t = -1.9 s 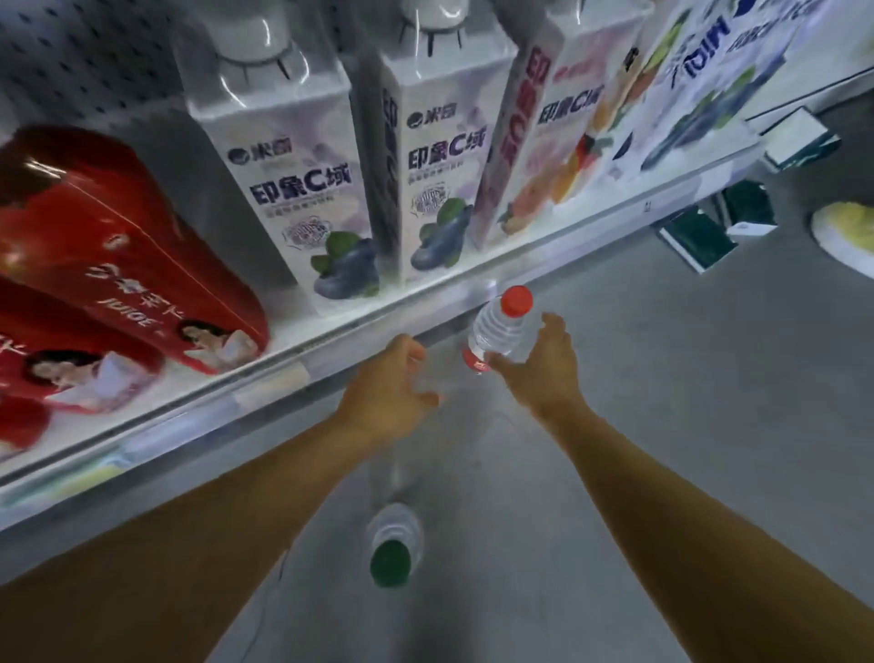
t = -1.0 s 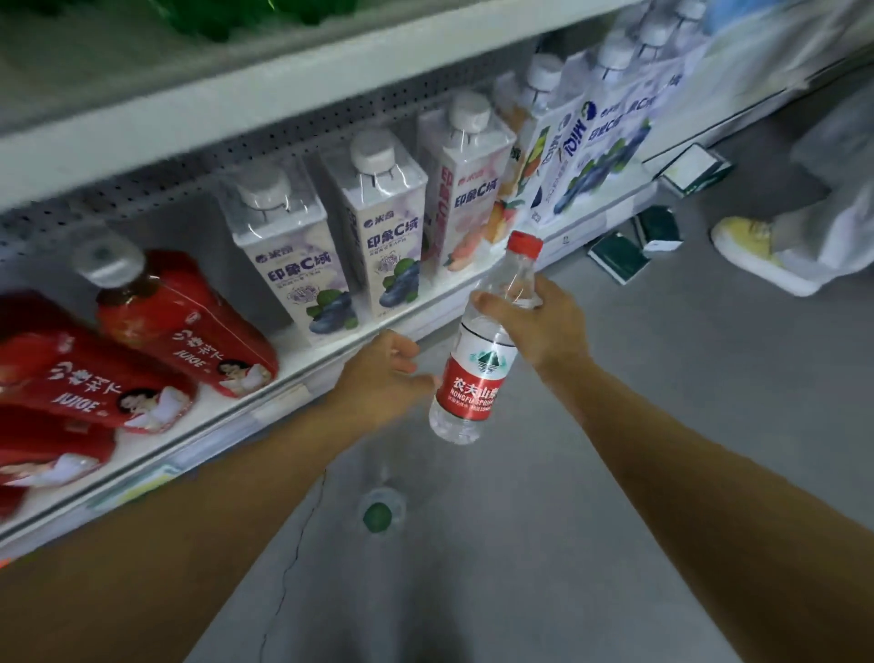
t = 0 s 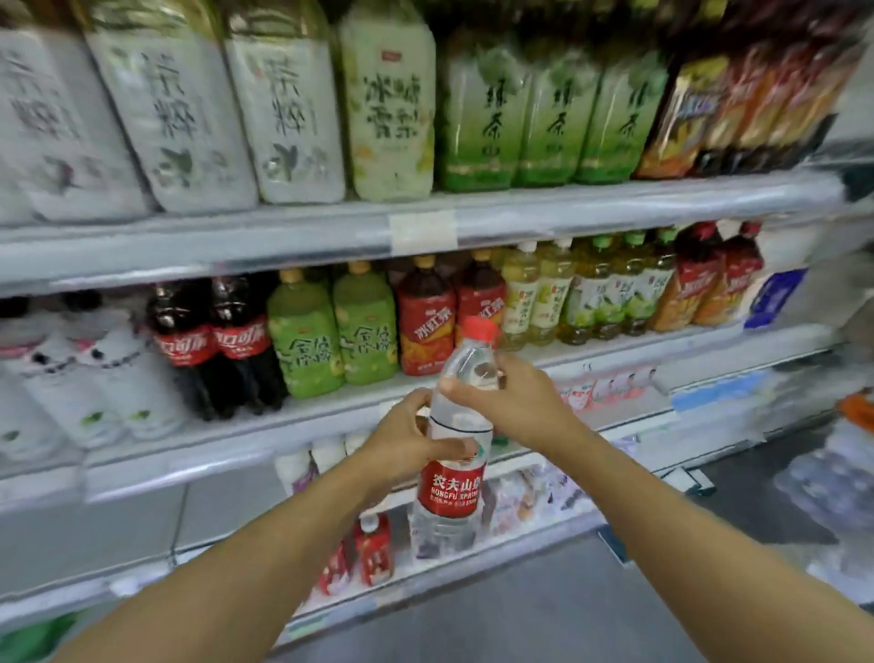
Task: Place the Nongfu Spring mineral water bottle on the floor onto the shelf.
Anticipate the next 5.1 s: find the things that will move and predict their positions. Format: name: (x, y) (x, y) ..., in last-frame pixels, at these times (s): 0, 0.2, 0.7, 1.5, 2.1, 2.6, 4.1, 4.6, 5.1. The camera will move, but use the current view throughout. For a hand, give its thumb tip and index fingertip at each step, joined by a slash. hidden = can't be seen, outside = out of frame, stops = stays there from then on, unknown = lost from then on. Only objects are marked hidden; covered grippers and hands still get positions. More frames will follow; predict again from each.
red-capped Nongfu Spring water bottle: (457, 440) (401, 367) outside outside outside outside outside stops
left hand: (475, 450)/(460, 401) (423, 379)/(401, 333) outside outside outside outside outside outside outside
right hand: (438, 381)/(462, 375) (381, 285)/(397, 286) outside outside outside outside unknown

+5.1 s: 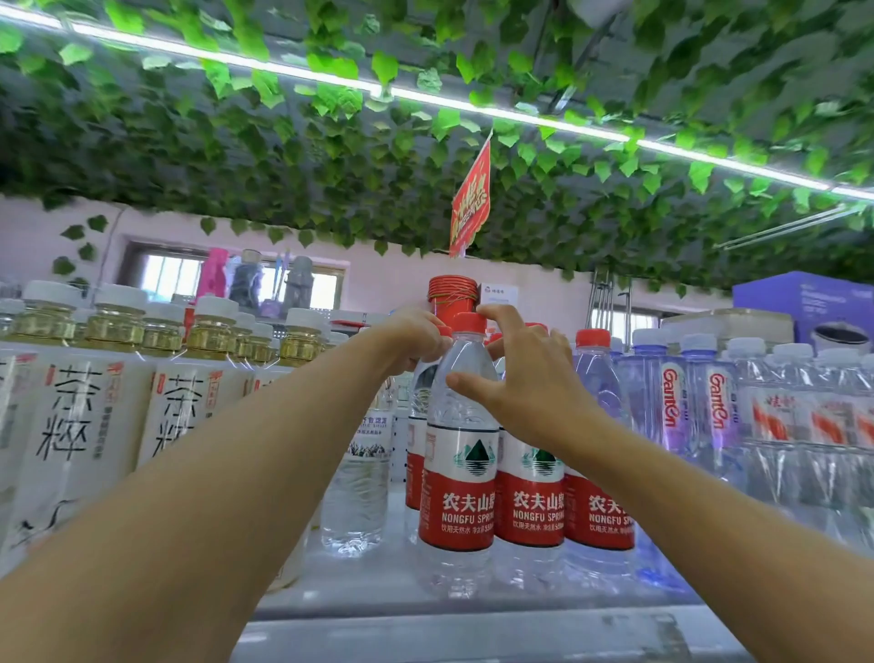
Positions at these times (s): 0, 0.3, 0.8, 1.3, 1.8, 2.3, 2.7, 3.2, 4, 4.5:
red-capped Nongfu Spring water bottle: (460, 451) (460, 451) (460, 451) (460, 449) (460, 447) (455, 445) (456, 446) (455, 449) (466, 454) (502, 482)
red-capped Nongfu Spring water bottle: (599, 468) (599, 468) (599, 468) (599, 468) (599, 468) (599, 468) (599, 468) (600, 456) (592, 456) (663, 496)
left hand: (451, 348)/(449, 342) (444, 352)/(457, 349) (452, 349)/(458, 346) (522, 378)/(484, 361) (509, 392)/(471, 355) (504, 396)/(463, 353) (504, 393)/(464, 359) (509, 386)/(441, 349) (512, 427)/(429, 363) (567, 609)/(478, 498)
right hand: (439, 365)/(476, 298) (441, 364)/(475, 298) (443, 365)/(476, 295) (545, 317)/(555, 292) (512, 336)/(521, 321) (512, 329)/(523, 323) (512, 328)/(521, 321) (590, 320)/(591, 304) (570, 344)/(580, 317) (643, 557)/(669, 450)

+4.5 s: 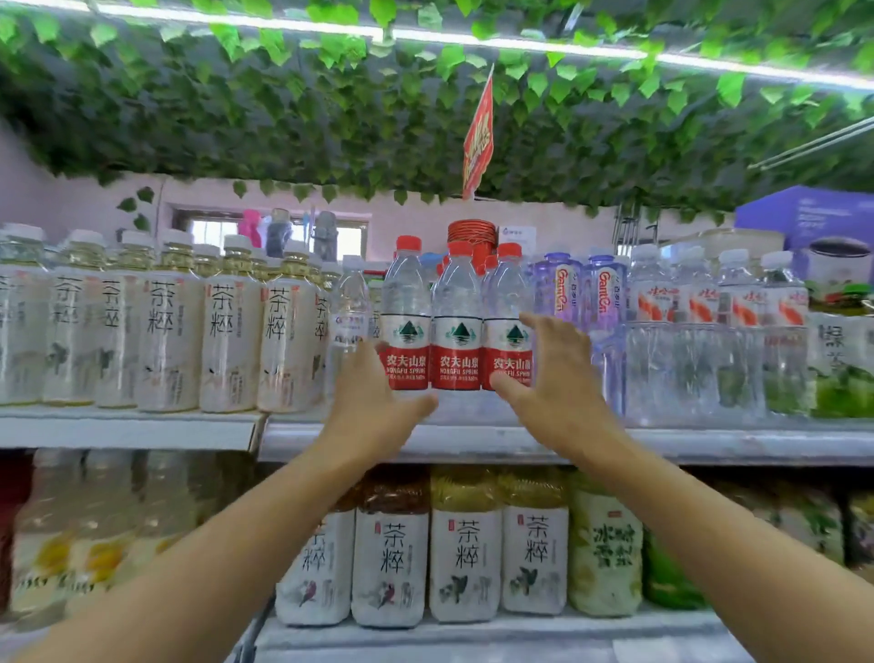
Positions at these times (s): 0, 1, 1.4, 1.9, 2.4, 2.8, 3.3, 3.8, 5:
green-capped Nongfu Spring water bottle: hidden outside outside outside outside outside outside outside (368, 464)
left hand: (438, 391)/(395, 340) outside outside outside outside outside outside outside (339, 539)/(317, 453)
right hand: (489, 367)/(519, 309) outside outside outside outside outside outside outside (339, 408)/(374, 339)

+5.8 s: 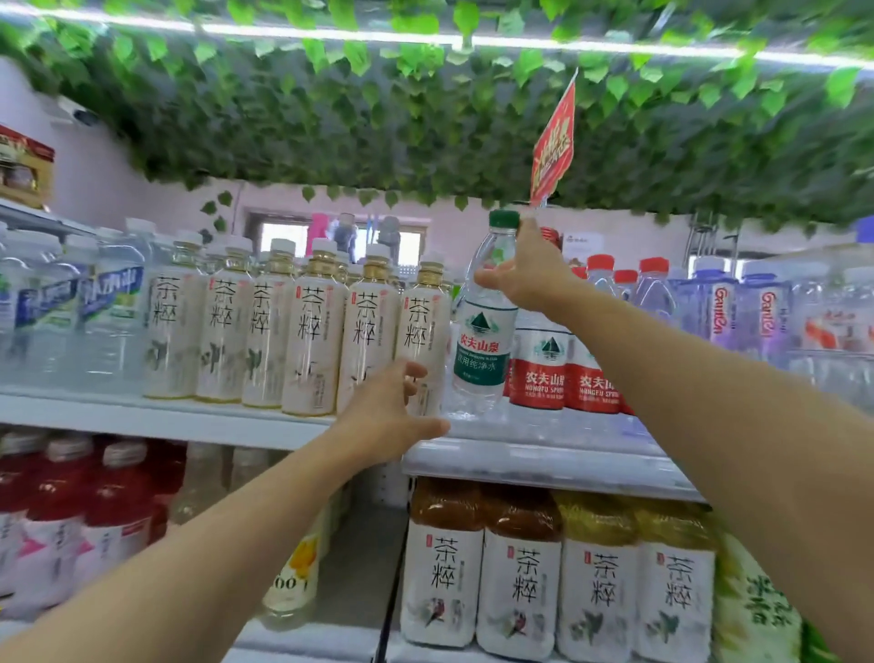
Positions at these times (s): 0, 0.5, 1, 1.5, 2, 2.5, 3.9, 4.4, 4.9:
red-capped Nongfu Spring water bottle: (541, 349) (541, 349) (541, 349) (541, 349) (541, 349) (571, 343) (656, 305) stops
green-capped Nongfu Spring water bottle: (486, 321) (472, 337) (471, 338) (473, 337) (476, 338) (485, 336) (490, 302) stops
red-capped Nongfu Spring water bottle: (594, 362) (594, 362) (594, 362) (594, 362) (594, 362) (594, 362) (616, 350) (601, 352) (590, 350)
red-capped Nongfu Spring water bottle: (653, 301) (653, 301) (653, 301) (653, 301) (653, 301) (653, 301) (665, 354) (653, 358) (652, 356)
left hand: (454, 422)/(428, 365) (451, 394)/(432, 348) (465, 389)/(447, 350) (474, 399)/(456, 373) (474, 397)/(456, 372) (511, 369)/(490, 334) (617, 255)/(610, 238) (612, 256)/(589, 258) (611, 256)/(584, 259)
right hand: (472, 273)/(507, 230) (463, 300)/(480, 277) (461, 245)/(483, 227) (468, 257)/(473, 258) (470, 254)/(476, 255) (536, 253)/(533, 243) (642, 257)/(638, 253) (631, 261)/(631, 263) (636, 261)/(638, 263)

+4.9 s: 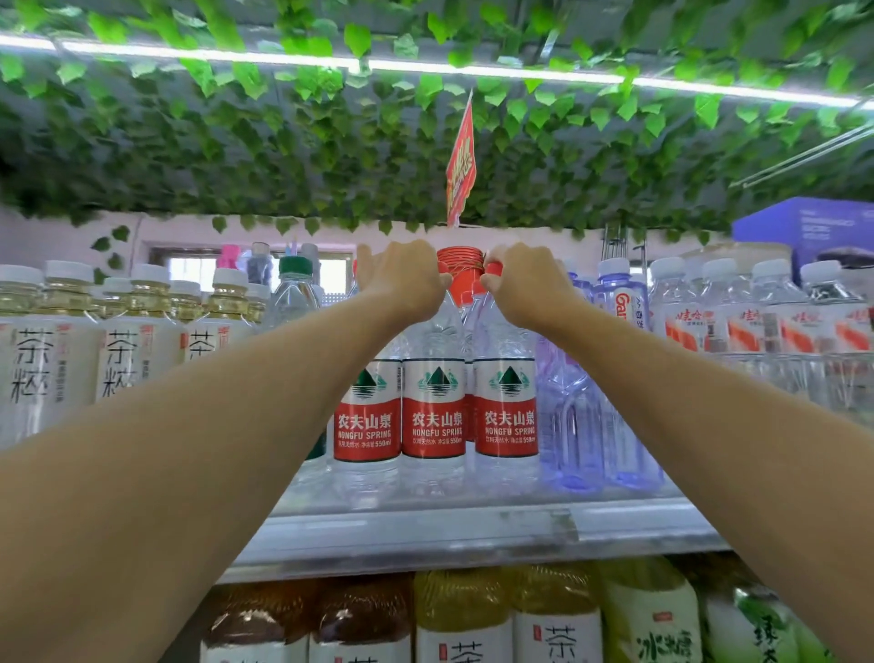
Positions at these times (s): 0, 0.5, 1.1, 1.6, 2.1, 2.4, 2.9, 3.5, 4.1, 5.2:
left hand: (451, 265)/(426, 270) (498, 275)/(474, 236) (608, 296)/(567, 249) (583, 307)/(553, 243) (588, 309)/(560, 242) (593, 307)/(562, 242) (688, 298)/(665, 231) (713, 333)/(687, 271) (772, 332)/(740, 273) (764, 336)/(735, 275)
right hand: (483, 269)/(489, 272) (594, 278)/(587, 241) (620, 277)/(614, 242) (593, 289)/(592, 251) (596, 288)/(592, 250) (596, 291)/(594, 249) (792, 267)/(780, 236) (849, 285)/(828, 258) (812, 311)/(828, 272) (759, 308)/(786, 258)

